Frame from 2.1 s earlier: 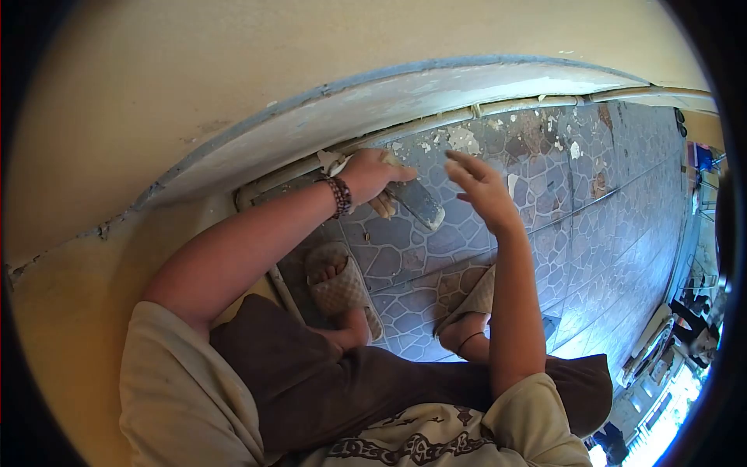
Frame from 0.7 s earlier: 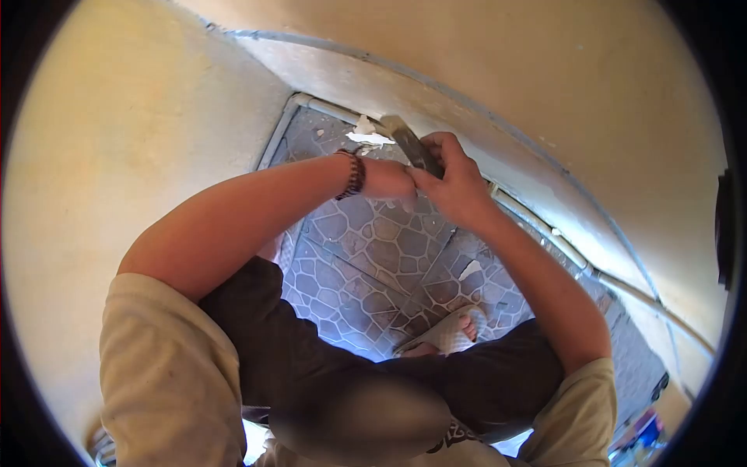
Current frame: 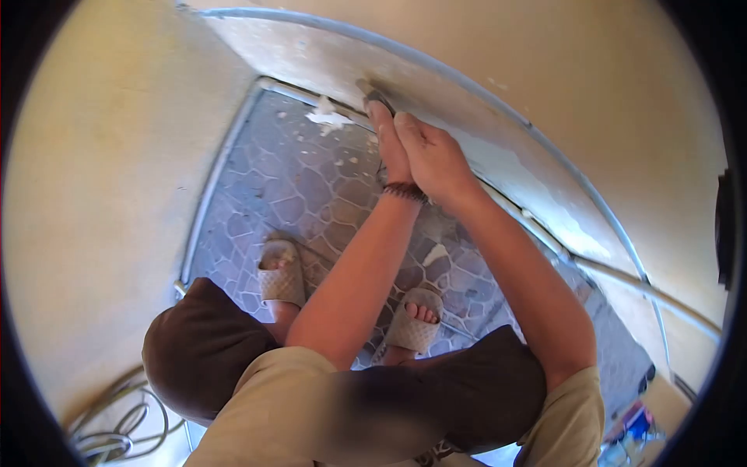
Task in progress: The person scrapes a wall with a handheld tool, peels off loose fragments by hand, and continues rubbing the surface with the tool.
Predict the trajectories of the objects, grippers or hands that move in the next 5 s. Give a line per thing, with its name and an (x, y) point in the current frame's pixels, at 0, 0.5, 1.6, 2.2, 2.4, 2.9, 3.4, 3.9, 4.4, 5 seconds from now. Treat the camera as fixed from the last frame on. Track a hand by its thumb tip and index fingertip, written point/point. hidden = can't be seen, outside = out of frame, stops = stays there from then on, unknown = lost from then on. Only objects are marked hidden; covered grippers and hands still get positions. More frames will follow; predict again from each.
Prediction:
gray sanding block: (378, 103) (361, 80) (459, 119) (474, 126) (333, 65) (407, 99) (529, 166) (519, 158) (494, 143) (440, 112)
left hand: (369, 102)/(399, 100) (376, 83)/(355, 92) (466, 117)/(423, 112) (487, 131)/(443, 120) (346, 66)/(320, 72) (431, 104)/(392, 104) (545, 174)/(499, 158) (538, 168)/(490, 151) (513, 146)/(461, 135) (416, 91)/(381, 93)
right hand: (395, 120)/(399, 125) (705, 292)/(691, 184) (574, 186)/(571, 147) (583, 205)/(568, 181) (561, 181)/(550, 164) (662, 122)/(667, 88) (655, 119)/(656, 79) (640, 130)/(645, 89) (623, 149)/(629, 105) (581, 164)/(586, 132)

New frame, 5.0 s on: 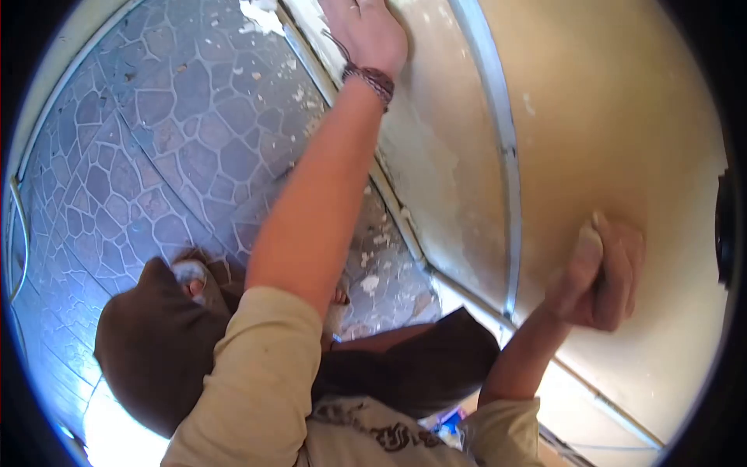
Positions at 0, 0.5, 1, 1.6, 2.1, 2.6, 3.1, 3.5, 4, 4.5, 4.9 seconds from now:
gray sanding block: (416, 80) (385, 28) (409, 57) (470, 153) (472, 153) (455, 155) (436, 117) (413, 60) (415, 47) (376, 10) outside
left hand: (414, 44)/(365, 20) (456, 99)/(401, 65) (443, 79)/(383, 52) (487, 163)/(435, 118) (490, 174)/(443, 127) (473, 175)/(423, 136) (458, 141)/(407, 100) (443, 82)/(382, 47) (448, 72)/(383, 41) (407, 34)/(352, 9) outside
right hand: (591, 238)/(605, 215) (597, 233)/(605, 208) (580, 238)/(594, 205) (590, 267)/(599, 210) (577, 281)/(584, 220) (570, 261)/(577, 220) (575, 266)/(576, 216) (582, 249)/(587, 199) (441, 191)/(440, 159) (450, 235)/(470, 200) (446, 238)/(465, 210)

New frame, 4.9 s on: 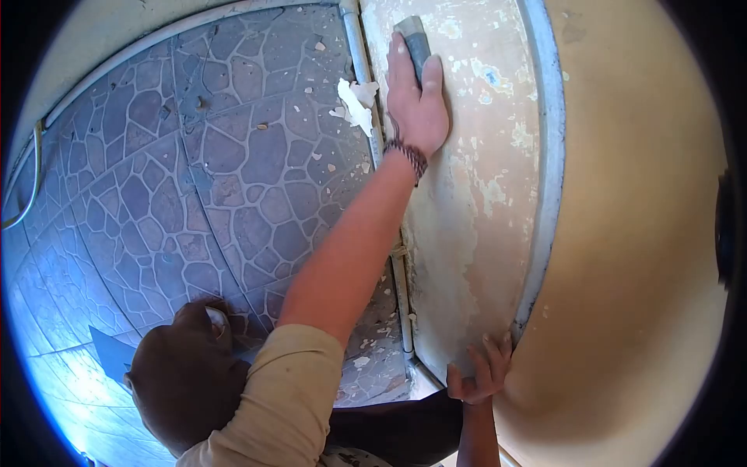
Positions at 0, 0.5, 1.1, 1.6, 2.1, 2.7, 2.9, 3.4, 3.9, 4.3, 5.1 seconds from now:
gray sanding block: (416, 49) outside outside (426, 20) (396, 37) (408, 150) (400, 109) (407, 190) hidden hidden (419, 223)
left hand: (436, 65)/(398, 40) (483, 8)/outside (491, 3)/outside (462, 28)/(402, 4) (434, 50)/(384, 22) (431, 185)/(401, 143) (426, 135)/(390, 95) (442, 224)/(401, 184) (415, 137)/(390, 104) (430, 157)/(397, 113) (467, 260)/(421, 217)
right hand: (452, 364)/(470, 347) (451, 369)/(470, 351) (447, 368)/(467, 350) (446, 372)/(464, 351) (437, 375)/(453, 354) (430, 376)/(449, 357) (429, 376)/(448, 356) (430, 373)/(450, 349) stops

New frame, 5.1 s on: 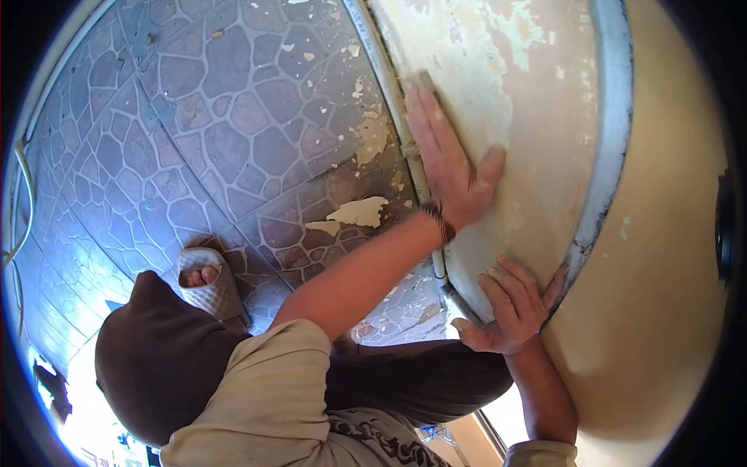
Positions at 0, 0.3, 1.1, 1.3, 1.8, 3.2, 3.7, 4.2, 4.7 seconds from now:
gray sanding block: (427, 99) (441, 109) (474, 228) (471, 228) (457, 229) (453, 208) (441, 181) (457, 194) (428, 153)
left hand: (502, 150)/(428, 91) (503, 153)/(438, 99) (485, 236)/(456, 194) (484, 234)/(456, 190) (459, 227)/(440, 184) (447, 202)/(438, 170) (449, 181)/(444, 155) (457, 191)/(446, 158) (438, 145)/(434, 120)
right hand: (457, 314)/(486, 280) (455, 312)/(485, 281) (459, 307)/(469, 296) (472, 300)/(487, 280) (455, 279)/(478, 261) (447, 246)/(466, 215) (447, 229)/(461, 200) (456, 240)/(474, 210) (434, 192)/(451, 159)

